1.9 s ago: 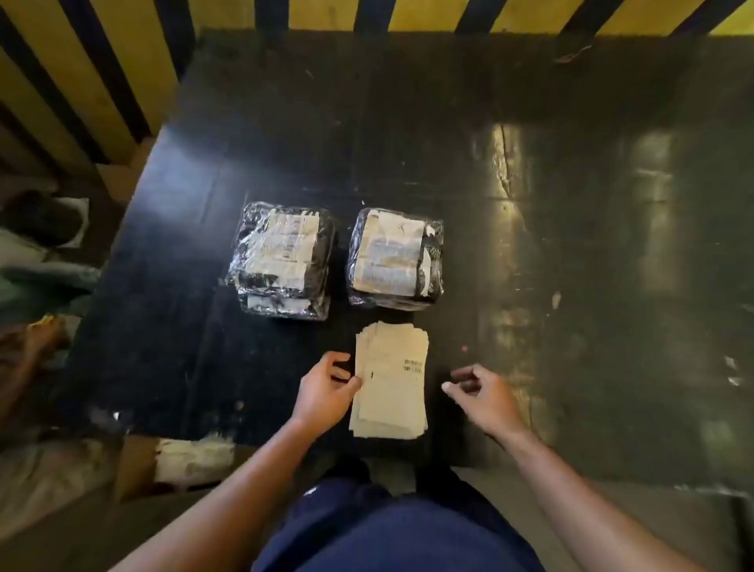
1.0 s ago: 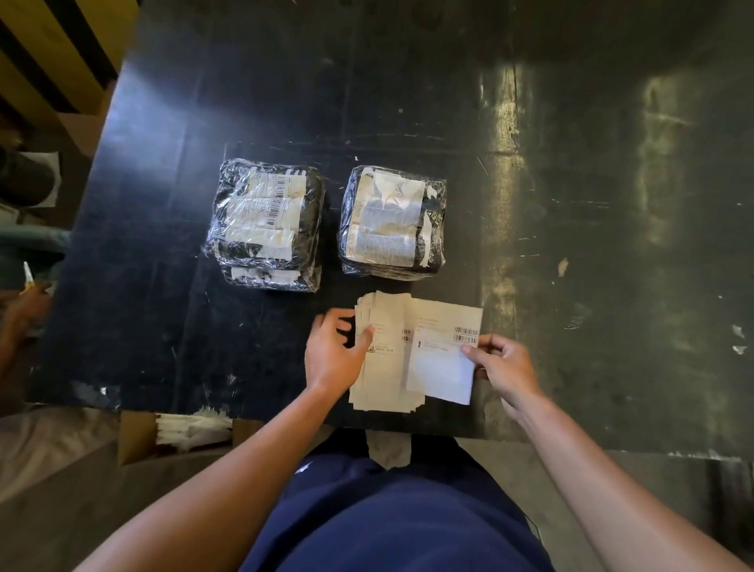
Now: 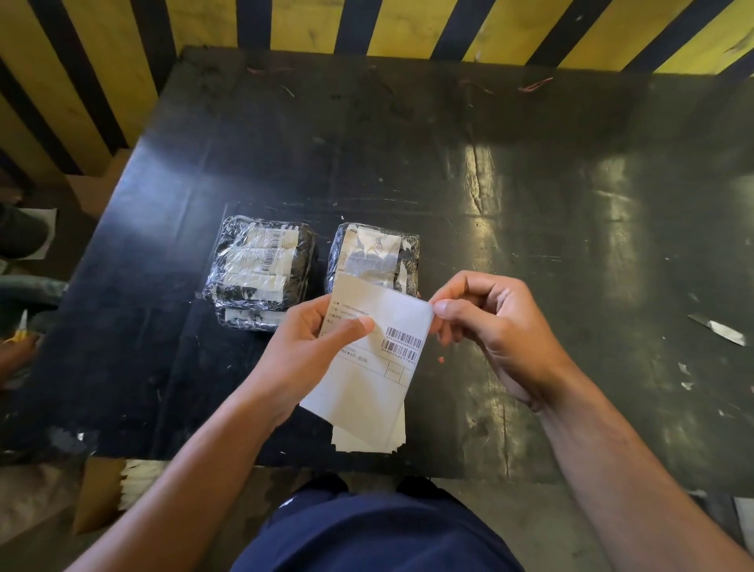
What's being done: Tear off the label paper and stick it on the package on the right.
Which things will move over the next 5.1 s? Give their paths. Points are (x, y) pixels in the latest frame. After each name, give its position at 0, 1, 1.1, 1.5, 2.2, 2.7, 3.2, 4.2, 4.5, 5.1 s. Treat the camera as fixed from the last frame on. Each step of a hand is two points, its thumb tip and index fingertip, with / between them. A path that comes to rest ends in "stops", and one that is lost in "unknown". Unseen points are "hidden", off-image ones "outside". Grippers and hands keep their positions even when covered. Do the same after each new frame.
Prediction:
white shipping label: (368, 357) (418, 312) (430, 322) (431, 348) (377, 291) (302, 283) (373, 335) (406, 309) (397, 295) (377, 263)
label backing paper: hidden hidden hidden hidden (449, 307) (532, 318) (446, 386) (439, 390) stops
left hand: (362, 315)/(374, 310) (408, 320)/(395, 300) (433, 334)/(420, 318) (412, 326)/(416, 325) (329, 295)/(337, 295) (268, 281)/(270, 283) (347, 326)/(354, 329) (348, 284)/(349, 290) (360, 296)/(362, 298) (355, 250)/(348, 259)
right hand: (433, 309)/(432, 316) (435, 321)/(438, 324) (429, 322)/(433, 325) (429, 325)/(425, 331) (491, 315)/(486, 312) (585, 319)/(589, 323) (456, 390)/(456, 393) (434, 314)/(439, 317) (426, 304)/(429, 306) (407, 260)/(410, 269)

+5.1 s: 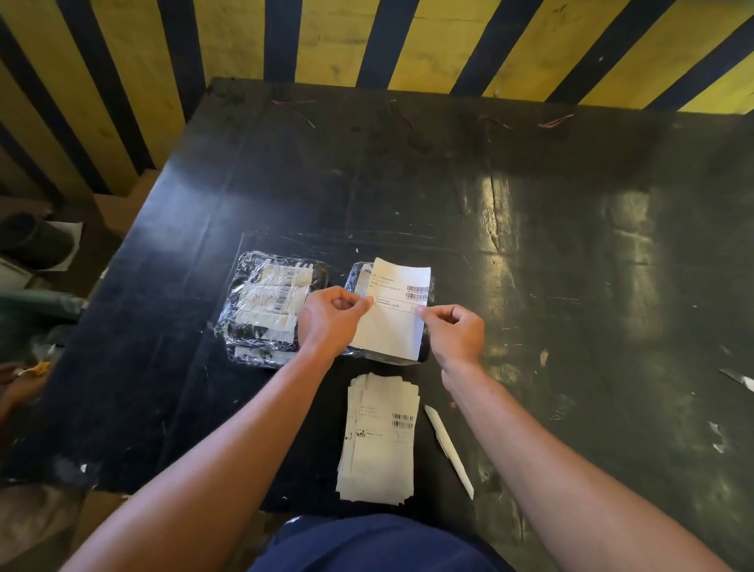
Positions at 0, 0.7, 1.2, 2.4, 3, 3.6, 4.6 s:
left hand: (370, 294)/(362, 303) (366, 293)/(357, 302) (381, 338)/(379, 297) (378, 339)/(376, 294) (375, 342)/(374, 297) (374, 403)/(368, 347) (388, 354)/(398, 310)
right hand: (421, 306)/(425, 315) (415, 303)/(419, 313) (386, 336)/(390, 303) (390, 346)/(390, 304) (390, 397)/(386, 341) (411, 387)/(407, 329) (410, 387)/(407, 326)

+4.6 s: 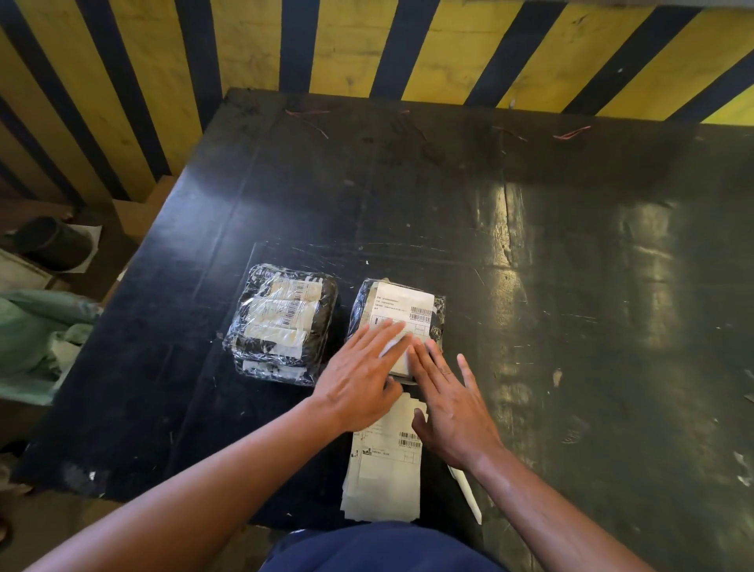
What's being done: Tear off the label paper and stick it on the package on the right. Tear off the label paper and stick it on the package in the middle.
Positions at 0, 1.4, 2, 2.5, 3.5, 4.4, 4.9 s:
white shipping label: (398, 324) (396, 327) (402, 308) (481, 318) (599, 389) stops
black plastic-wrapped package: (398, 327) (398, 327) (401, 312) (479, 319) (593, 389) stops
left hand: (396, 374)/(407, 328) (377, 311)/(366, 267) (371, 307)/(348, 300) (454, 329)/(432, 301) (549, 415)/(535, 380) (373, 359)/(353, 338) (361, 417)/(339, 386)
right hand: (418, 407)/(416, 344) (411, 392)/(419, 335) (431, 315)/(435, 333) (506, 350)/(502, 350) (627, 425)/(647, 414) (422, 356)/(441, 338) (425, 398)/(440, 396)

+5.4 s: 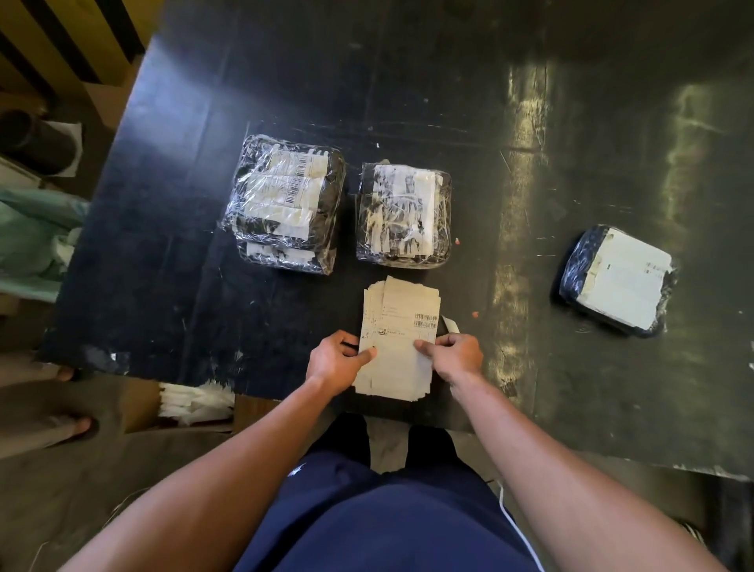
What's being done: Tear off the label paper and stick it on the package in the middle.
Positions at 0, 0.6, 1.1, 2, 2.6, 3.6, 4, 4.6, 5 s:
white shipping label: (401, 339) (420, 325) (392, 312) (387, 318) (427, 281) (388, 258) (347, 248) (397, 305) (411, 304)
label backing paper: hidden hidden hidden hidden (447, 341) (466, 279) (565, 296) (484, 370) (486, 362)
left hand: (372, 350)/(355, 342) (389, 302)/(384, 305) (379, 283)/(391, 281) (376, 287)/(388, 294) (412, 285)/(397, 268) (343, 267)/(343, 268) (297, 250)/(295, 253) (364, 296)/(368, 302) (380, 295)/(384, 299)
right hand: (415, 345)/(428, 351) (437, 340)/(438, 340) (462, 273)/(452, 278) (448, 288)/(444, 300) (442, 288)/(448, 294) (514, 289)/(508, 286) (636, 296)/(648, 290) (489, 359)/(493, 361) (469, 334)/(478, 323)

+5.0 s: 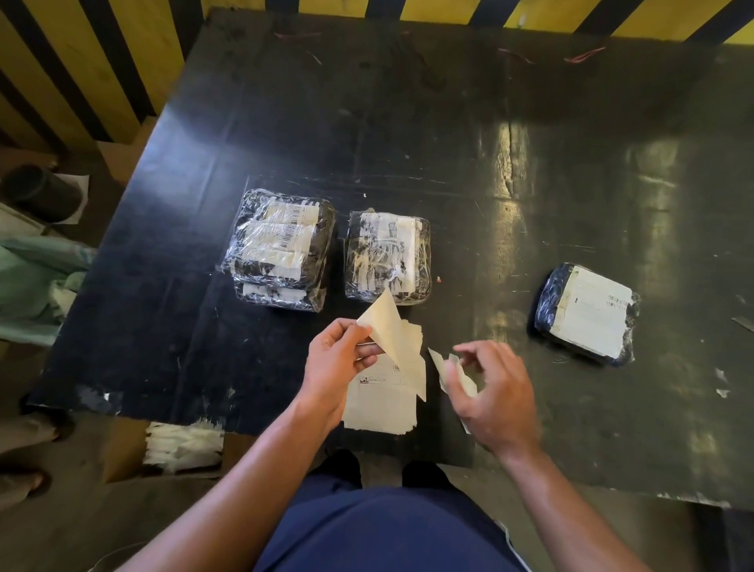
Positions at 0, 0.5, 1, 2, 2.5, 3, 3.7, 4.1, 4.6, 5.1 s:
white shipping label: (394, 336) (388, 331) (407, 319) (390, 252) (388, 251) (388, 240) (382, 247) stops
left hand: (366, 328)/(369, 332) (378, 325)/(383, 327) (376, 320)/(374, 318) (361, 250)/(353, 242) (360, 250)/(354, 242) (383, 283)/(380, 249) (383, 307)/(373, 252) (383, 310)/(374, 252) (385, 314)/(375, 252) (382, 327)/(388, 268)
right hand: (448, 363)/(456, 353) (416, 352)/(419, 358) (433, 332)/(437, 332) (413, 259)/(416, 259) (413, 261)/(414, 258) (396, 279)/(398, 255) (394, 252)/(398, 217) (405, 264)/(412, 236) (397, 297)/(405, 261) (402, 320)/(411, 274)

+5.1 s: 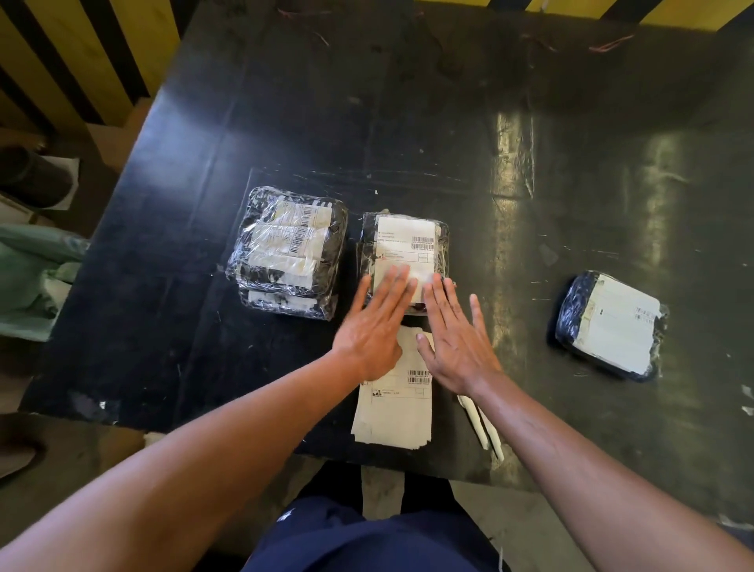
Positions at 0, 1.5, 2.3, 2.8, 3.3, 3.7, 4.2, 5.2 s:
white shipping label: (404, 257) (412, 254) (413, 255) (405, 253) (443, 221) (569, 290) (652, 321) (659, 314)
black plastic-wrapped package: (404, 261) (404, 261) (404, 261) (403, 258) (439, 227) (557, 293) (638, 322) (652, 316)
left hand: (397, 338)/(406, 276) (408, 292)/(411, 242) (407, 254)/(382, 211) (380, 279)/(366, 267) (417, 252)/(390, 233) (525, 317)/(509, 296) (602, 337)/(590, 309) (386, 361)/(383, 353)
right hand: (419, 331)/(431, 282) (419, 336)/(434, 278) (421, 337)/(433, 278) (427, 273)/(441, 280) (469, 244)/(476, 251) (581, 326)/(595, 320) (658, 359)/(657, 358) (475, 370)/(479, 368)

